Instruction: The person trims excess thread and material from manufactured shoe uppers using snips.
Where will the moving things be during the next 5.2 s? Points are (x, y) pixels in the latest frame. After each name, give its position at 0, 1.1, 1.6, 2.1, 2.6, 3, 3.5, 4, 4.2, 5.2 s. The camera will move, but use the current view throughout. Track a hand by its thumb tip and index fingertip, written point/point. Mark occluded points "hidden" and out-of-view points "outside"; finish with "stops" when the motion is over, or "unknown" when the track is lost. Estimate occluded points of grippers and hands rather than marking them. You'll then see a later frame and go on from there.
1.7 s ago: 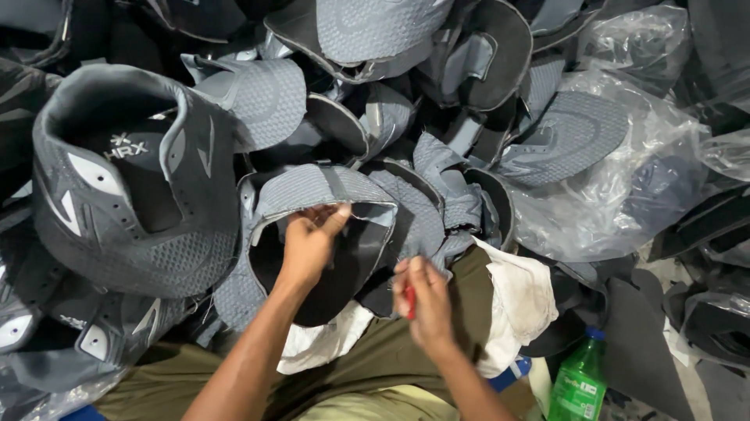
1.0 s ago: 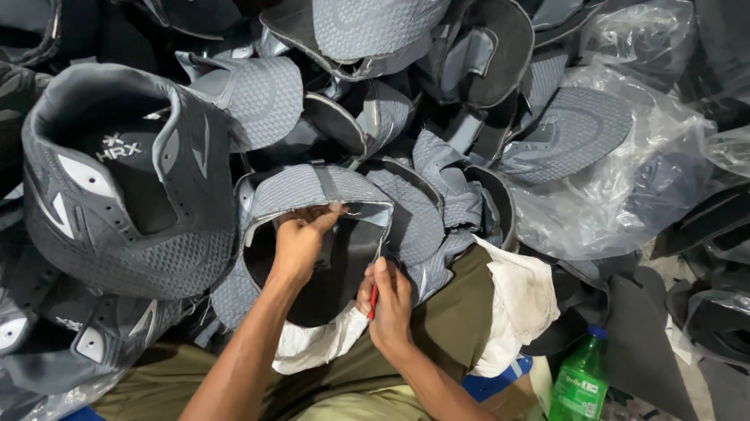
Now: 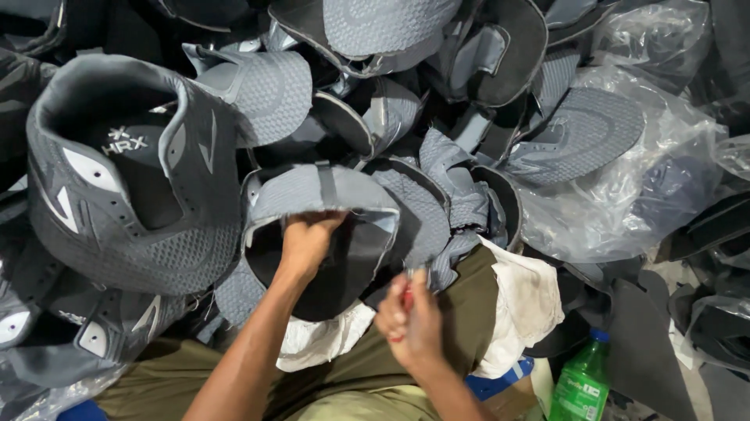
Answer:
red-handled thread snips: (408, 292) (473, 217) (449, 266) (454, 263) (427, 242) (398, 261) (442, 250) (416, 261) (410, 261) (390, 266)
light gray knit shoe upper: (322, 225) (367, 234) (326, 242) (309, 255) (326, 249) (317, 256) stops
left hand: (343, 214)/(341, 206) (52, 351)/outside (319, 269)/(326, 242) (323, 262)/(326, 225) (349, 265)/(327, 224) (367, 271)/(359, 251) (343, 262)/(344, 259) (349, 262)/(350, 257) (351, 262)/(353, 259) (324, 252)/(326, 251)
right hand: (424, 272)/(399, 288) (436, 226)/(438, 228) (427, 270)/(433, 241) (417, 245)/(414, 227) (388, 249)/(398, 249) (367, 252)/(379, 246) (403, 283)/(414, 226) (396, 268)/(416, 239) (395, 263)/(414, 240) (374, 275)/(409, 257)

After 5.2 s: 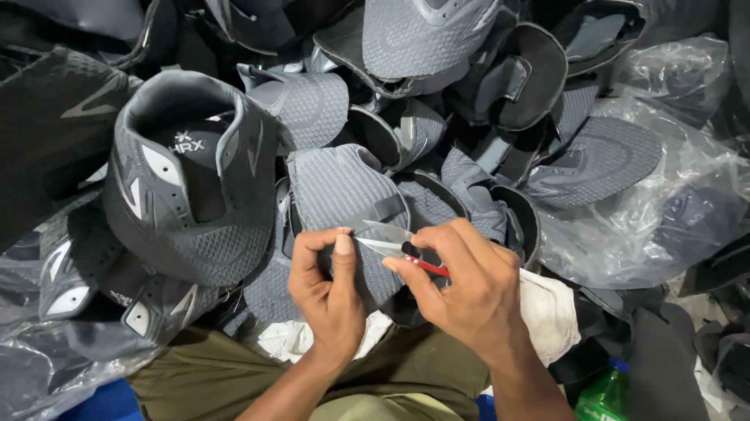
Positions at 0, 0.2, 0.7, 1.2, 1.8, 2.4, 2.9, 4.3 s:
red-handled thread snips: (405, 249) (401, 247) (397, 248) (458, 252) (518, 247) (442, 301) (420, 315) (443, 228)
light gray knit shoe upper: (348, 218) (348, 218) (348, 218) (348, 218) (405, 237) (400, 221) (358, 220) (401, 185)
left hand: (345, 240)/(347, 240) (344, 242)/(344, 244) (345, 244)/(343, 247) (357, 250)/(357, 257) (277, 232)/(246, 201) (365, 227)/(376, 219) (291, 208)/(308, 217) (388, 235)/(384, 232)
right hand: (391, 258)/(423, 241) (388, 256)/(417, 242) (379, 259)/(411, 244) (422, 254)/(451, 228) (486, 278)/(480, 226) (405, 309)/(409, 282) (382, 322)/(398, 292) (429, 241)/(465, 252)

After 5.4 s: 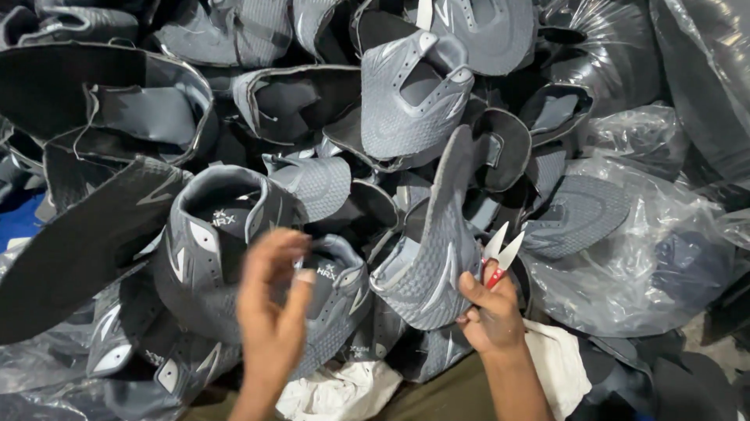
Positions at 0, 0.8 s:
left hand: (291, 264)/(282, 239) (329, 272)/(336, 270)

